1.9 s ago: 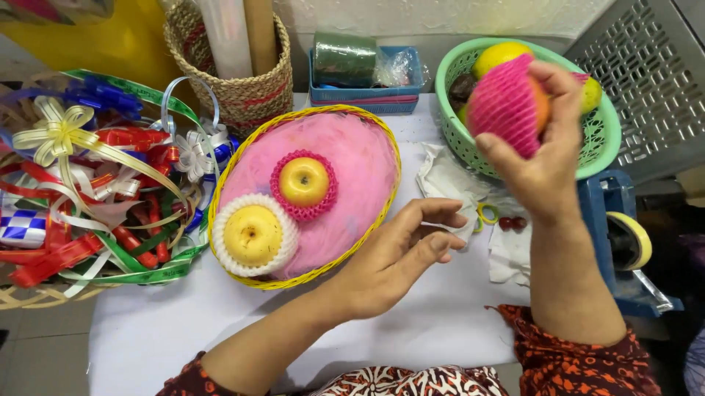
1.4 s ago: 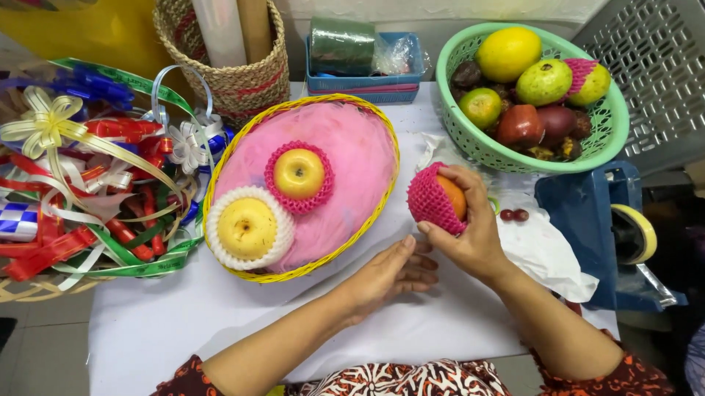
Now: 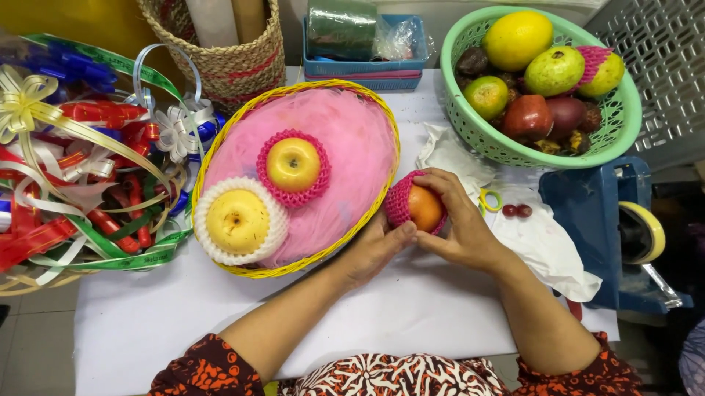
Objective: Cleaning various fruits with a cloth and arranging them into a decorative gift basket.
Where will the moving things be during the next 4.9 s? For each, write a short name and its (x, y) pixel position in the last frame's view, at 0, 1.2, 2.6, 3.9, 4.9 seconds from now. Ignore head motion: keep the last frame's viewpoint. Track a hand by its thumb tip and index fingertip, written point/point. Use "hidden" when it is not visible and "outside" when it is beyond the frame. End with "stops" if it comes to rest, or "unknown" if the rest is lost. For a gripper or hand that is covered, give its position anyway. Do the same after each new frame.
orange citrus fruit: (422, 206) (429, 206) (430, 209) (439, 232) (421, 227)
pink foam net sleeve: (410, 202) (420, 204) (419, 207) (433, 231) (458, 178)
left hand: (411, 212)/(416, 188) (408, 215)/(414, 189) (405, 217)/(408, 188) (401, 217)/(422, 200) (395, 206)/(432, 224)
right hand: (409, 234)/(417, 179) (436, 220)/(434, 176) (431, 237)/(432, 179) (447, 208)/(439, 190) (479, 165)/(486, 157)

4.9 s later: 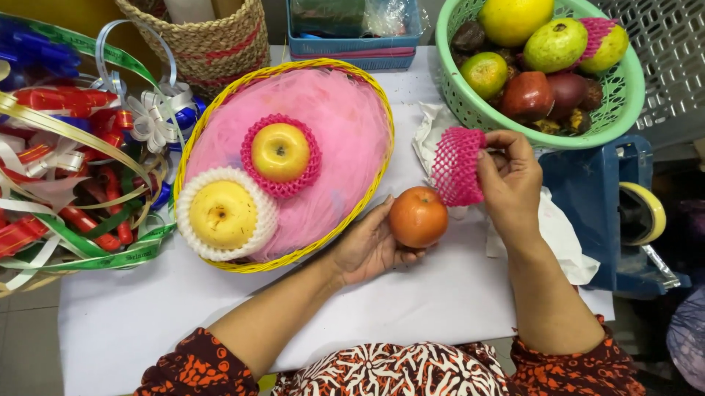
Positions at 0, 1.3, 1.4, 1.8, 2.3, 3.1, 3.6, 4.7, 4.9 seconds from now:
orange citrus fruit: (419, 217) (421, 223) (421, 223) (421, 223) hidden hidden hidden (406, 197) (400, 200)
crumpled white wiping cloth: (433, 134) (489, 169) (487, 170) (480, 158) (404, 220) (390, 224) (392, 212) (411, 169) (409, 185)
left hand: (391, 196)/(430, 213) (395, 201)/(431, 214) (396, 201)/(430, 211) (395, 200)/(430, 212) (393, 197)/(427, 206) (388, 190)/(415, 191) (393, 196)/(400, 209) (384, 174)/(415, 184) (376, 168)/(411, 189)
right hand: (478, 151)/(486, 143) (499, 166)/(506, 159) (502, 161)/(501, 156) (508, 162)/(492, 154) (416, 236)/(408, 226) (396, 211)/(392, 205) (409, 195)/(398, 184) (422, 152)/(409, 155) (428, 168)/(409, 162)

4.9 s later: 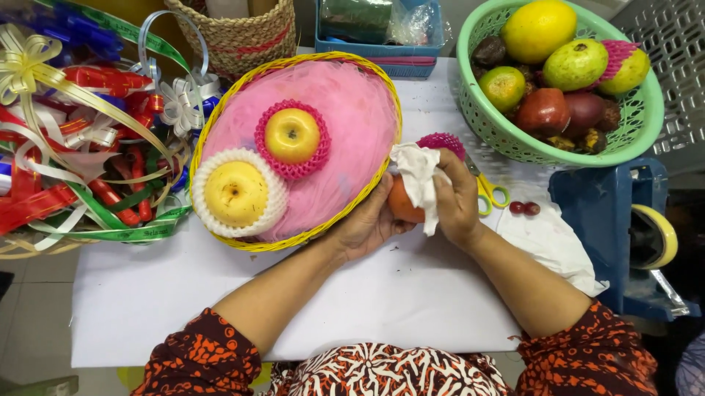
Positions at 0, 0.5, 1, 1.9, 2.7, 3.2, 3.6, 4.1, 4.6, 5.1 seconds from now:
orange citrus fruit: (410, 198) (409, 206) (418, 195) (423, 202) (420, 198) (409, 196) (416, 198) (426, 200) (428, 215) (418, 213)
crumpled white wiping cloth: (420, 178) (414, 184) (427, 167) (416, 162) (428, 154) (423, 167) (419, 188) (425, 157) (452, 153) (448, 172)
left hand: (389, 164)/(421, 189) (395, 169)/(423, 185) (409, 196)/(424, 192) (409, 195)/(423, 191) (396, 180)/(426, 193) (399, 185)/(429, 182) (415, 209)/(419, 198) (416, 207)/(428, 188) (414, 213)/(430, 202) (393, 198)/(424, 195)
right hand: (440, 169)/(421, 162) (436, 176)/(418, 166) (445, 160)/(429, 154) (425, 164)/(419, 161) (424, 165)/(418, 160) (411, 191)/(411, 165) (413, 200)/(408, 186) (432, 161)/(422, 165) (456, 157)/(460, 168) (445, 220)/(439, 202)

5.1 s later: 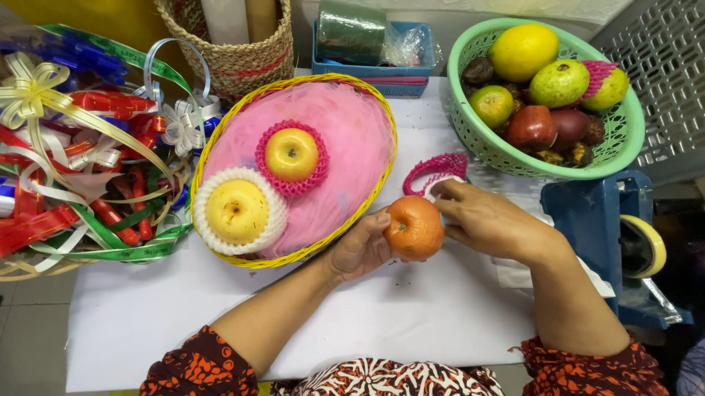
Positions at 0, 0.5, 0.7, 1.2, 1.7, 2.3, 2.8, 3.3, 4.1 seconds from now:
orange citrus fruit: (414, 228) (423, 249) (424, 246) (421, 227) (422, 222) (417, 207) (421, 207) (434, 192) (445, 195)
pink foam net sleeve: (435, 175) (435, 175) (435, 175) (438, 165) (440, 185) (422, 175) (414, 171) (412, 180) (423, 198)
crumpled white wiping cloth: (443, 189) (452, 204) (468, 223) stops
left hand: (389, 213)/(420, 210) (400, 239)/(431, 227) (400, 237)/(432, 224) (400, 229)/(424, 202) (408, 232)/(424, 189) (406, 214)/(416, 182) (412, 212)/(417, 178) (410, 216)/(400, 174) (408, 214)/(413, 191)
right hand: (441, 234)/(434, 216) (448, 214)/(464, 194) (432, 178)/(435, 165) (460, 161)/(447, 158) (454, 165)/(440, 168) (442, 194)/(447, 148) (429, 236)/(411, 178) (438, 223)/(427, 163) (451, 223)/(436, 165)

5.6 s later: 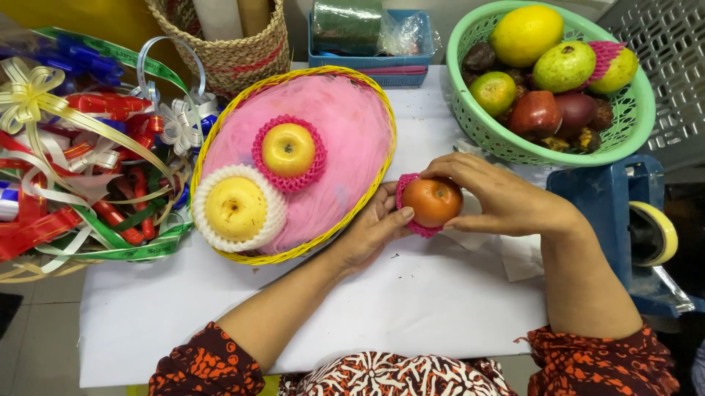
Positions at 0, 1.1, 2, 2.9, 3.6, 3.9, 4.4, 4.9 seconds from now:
orange citrus fruit: (432, 201) (422, 200) (422, 201) (426, 206) (417, 199) (416, 199) (421, 206) (417, 199)
left hand: (414, 209)/(412, 181) (402, 207)/(410, 177) (414, 216)/(412, 177) (412, 218)/(409, 180) (395, 200)/(406, 192) (396, 202)/(403, 192) (406, 214)/(409, 193) (401, 208)/(407, 194)
right hand: (442, 229)/(421, 172) (446, 197)/(443, 179) (460, 194)/(460, 175) (445, 179)/(447, 174) (441, 221)/(440, 216) (438, 214)/(450, 216) (444, 217)/(453, 218) (425, 223)/(436, 227)

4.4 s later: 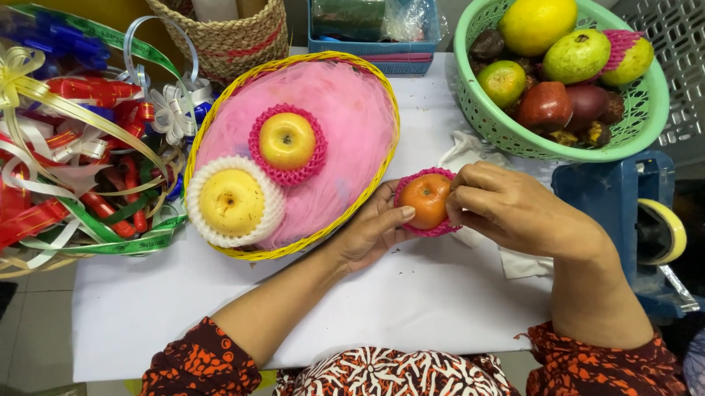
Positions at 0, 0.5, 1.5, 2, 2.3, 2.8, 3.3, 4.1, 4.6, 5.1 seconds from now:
orange citrus fruit: (426, 201) (422, 194) (427, 197) (427, 202) (429, 207) (428, 207) (428, 208) (443, 193) stops
pink foam net sleeve: (426, 202) (422, 196) (426, 195) (426, 193) (428, 202) (428, 203) (430, 203) (446, 187) stops
left hand: (411, 210)/(413, 188) (406, 204)/(412, 188) (417, 222)/(412, 179) (424, 220)/(412, 165) (427, 227)/(417, 173) (427, 221)/(418, 181) (427, 223)/(418, 180) (413, 204)/(414, 200) (412, 210)/(415, 211) (413, 211)/(417, 211)
right hand: (451, 213)/(460, 215) (431, 220)/(442, 224) (426, 221)/(428, 157) (439, 226)/(439, 161) (444, 181)/(442, 171) (444, 175)/(443, 175) (430, 202)/(430, 159) (444, 193)/(441, 146) stops

